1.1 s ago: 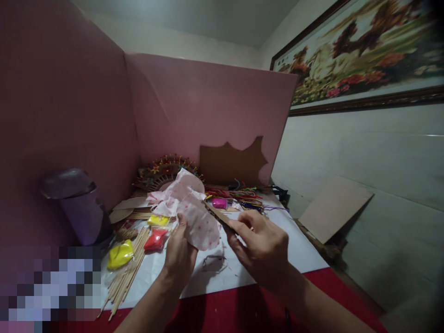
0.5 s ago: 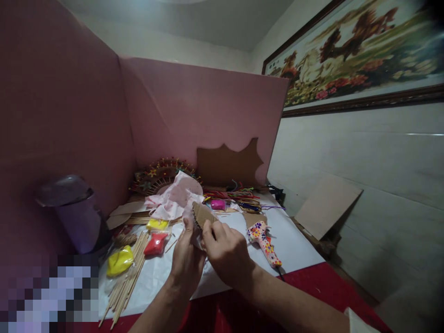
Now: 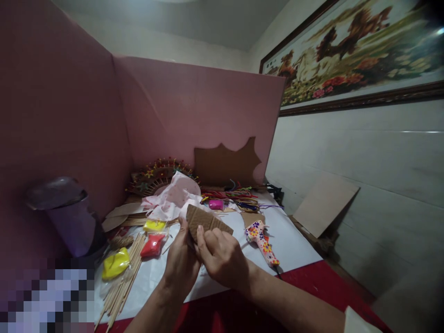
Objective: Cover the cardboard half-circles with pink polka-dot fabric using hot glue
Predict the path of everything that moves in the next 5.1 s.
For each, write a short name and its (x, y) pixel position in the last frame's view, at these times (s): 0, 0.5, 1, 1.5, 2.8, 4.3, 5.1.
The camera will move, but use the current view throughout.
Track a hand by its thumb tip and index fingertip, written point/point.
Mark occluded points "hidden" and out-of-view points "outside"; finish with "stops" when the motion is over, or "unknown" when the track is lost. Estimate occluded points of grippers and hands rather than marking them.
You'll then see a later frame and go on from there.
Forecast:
cardboard half-circle: (206, 225) (211, 229) (212, 224) (210, 228) (213, 225) (204, 220) (163, 261)
pink polka-dot fabric half-circle: (194, 206) (211, 253) (213, 247) (210, 251) (191, 215) (191, 195) (179, 244)
left hand: (187, 221)/(202, 215) (197, 216)/(202, 209) (199, 215)/(200, 206) (197, 219)/(192, 200) (215, 231)/(214, 214) (203, 219)/(195, 203) (167, 255)/(163, 242)
right hand: (200, 241)/(197, 227) (230, 209)/(219, 212) (222, 232)/(226, 236) (222, 234)/(227, 239) (224, 234)/(230, 238) (223, 228)/(228, 240) (150, 165)/(148, 168)

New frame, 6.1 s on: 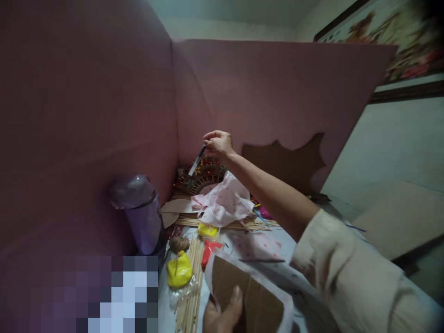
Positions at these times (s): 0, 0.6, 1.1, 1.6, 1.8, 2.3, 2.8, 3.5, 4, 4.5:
cardboard half-circle: (246, 298) outside outside (254, 302) (249, 293) stops
pink polka-dot fabric half-circle: (255, 275) (367, 327) outside outside (229, 298) stops
pen: (198, 159) (341, 268) (361, 291) (343, 277) (333, 276) (420, 241) (391, 250) (416, 217) (394, 242) (398, 243)
translucent pen cap: (192, 171) hidden hidden (337, 317) hidden hidden hidden hidden hidden hidden
left hand: (242, 280)/(221, 256) outside outside (259, 263)/(248, 244) (326, 283)/(321, 293) outside (299, 303)/(287, 274) (317, 316)/(334, 323) (318, 319)/(331, 327) (320, 323)/(334, 331)
right hand: (206, 141)/(205, 138) (342, 247)/(329, 231) (360, 255)/(347, 256) (359, 235)/(344, 235) (354, 249)/(336, 251) (439, 220)/(425, 234) (437, 230)/(417, 232) (392, 208)/(387, 212) (378, 234)/(375, 235) (380, 237)/(379, 237)

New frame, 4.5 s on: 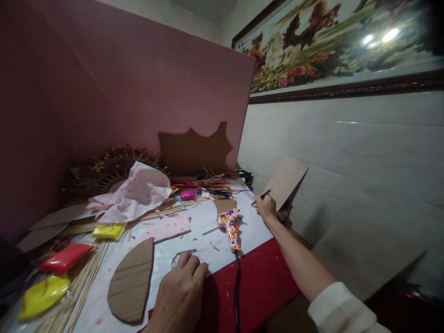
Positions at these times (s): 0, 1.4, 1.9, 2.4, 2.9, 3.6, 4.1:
pen: (262, 197) (273, 195) (219, 215) (221, 241) (229, 239) (223, 247) (211, 238)
translucent pen cap: hidden hidden (180, 242) (177, 243) (185, 250) (186, 254) (188, 254)
left hand: (196, 273)/(206, 273) (191, 277)/(206, 260) (179, 238)/(180, 240) (175, 238)/(180, 244) (184, 243)/(182, 246) (191, 257)/(196, 242) (190, 257)/(197, 256)
right hand: (254, 196)/(255, 196) (266, 187)/(265, 192) (211, 210)/(213, 217) (207, 240)/(206, 246) (215, 237)/(213, 246) (210, 244)/(210, 254) (199, 237)/(203, 244)

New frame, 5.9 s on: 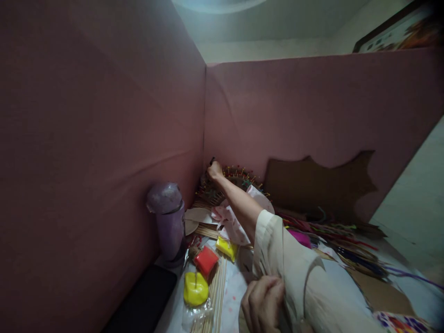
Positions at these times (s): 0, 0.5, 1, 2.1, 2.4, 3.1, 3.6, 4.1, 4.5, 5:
cardboard half-circle: (244, 319) (244, 319) (244, 319) (247, 317) (244, 311) outside outside (343, 327) outside outside
pink polka-dot fabric half-circle: (233, 302) (233, 302) (233, 302) outside outside (296, 269) outside (311, 311) (303, 304) (305, 285)
right hand: (204, 169)/(206, 166) (203, 172)/(205, 170) (208, 171)/(211, 170) outside outside outside/(335, 332) outside outside/(379, 325) outside/(392, 328) (384, 331)/(376, 315)

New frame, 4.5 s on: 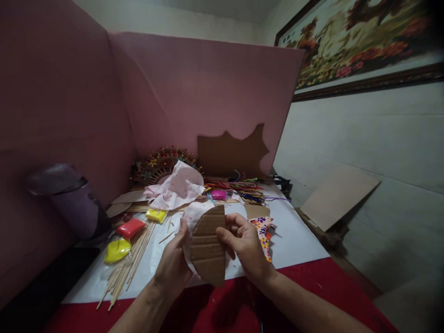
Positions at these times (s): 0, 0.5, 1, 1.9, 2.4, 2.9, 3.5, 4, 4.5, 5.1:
cardboard half-circle: (209, 244) (206, 242) (206, 246) (206, 246) (211, 239) (214, 248) (208, 236) (192, 224) (190, 221) (189, 223)
pink polka-dot fabric half-circle: (189, 231) (191, 220) (190, 220) (194, 218) (201, 219) (209, 229) (212, 207) (207, 210) (202, 209) (203, 212)
left hand: (192, 219)/(211, 213) (207, 232)/(209, 218) (203, 233)/(209, 218) (211, 232)/(207, 217) (214, 242)/(214, 225) unknown
right hand: (219, 225)/(221, 222) (219, 225)/(222, 220) (223, 225)/(223, 235) (228, 219)/(224, 233) (228, 225)/(228, 225) (234, 236)/(236, 235) (235, 220)/(225, 225) (229, 222)/(215, 244) (217, 231)/(219, 242) (216, 232)/(218, 243)

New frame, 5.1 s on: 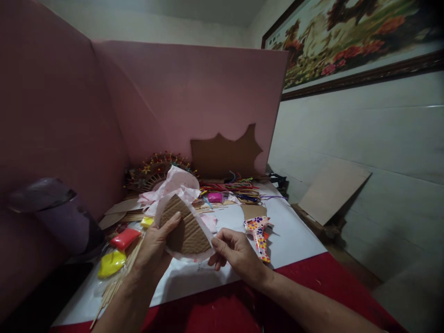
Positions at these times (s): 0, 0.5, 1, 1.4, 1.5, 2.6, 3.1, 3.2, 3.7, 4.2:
cardboard half-circle: (184, 229) (193, 236) (196, 237) (204, 245) (205, 246) (203, 247) (204, 244) (205, 243) (201, 237) (198, 238)
pink polka-dot fabric half-circle: (198, 217) (205, 221) (185, 210) (194, 210) (196, 210) (194, 213) (196, 207) (218, 233) (216, 226) (214, 227)
floral hot glue gun: (258, 232) (258, 232) (258, 232) (258, 232) (258, 232) (258, 232) (258, 232) (258, 232) (259, 230) (266, 217)
left hand: (185, 215)/(182, 205) (194, 220)/(194, 212) (201, 224)/(199, 215) (206, 229)/(206, 219) (206, 230)/(207, 220) (206, 233)/(209, 223) (205, 232)/(206, 222) (204, 230)/(205, 220) (200, 226)/(198, 208) (198, 226)/(197, 213)
right hand: (211, 238)/(215, 249) (211, 240)/(210, 239) (220, 250)/(207, 239) (217, 233)/(218, 238) (217, 233)/(218, 239) (218, 243)/(213, 240) (222, 238)/(217, 239) (236, 219)/(230, 225) (257, 232)/(266, 231) (266, 228)/(268, 216)

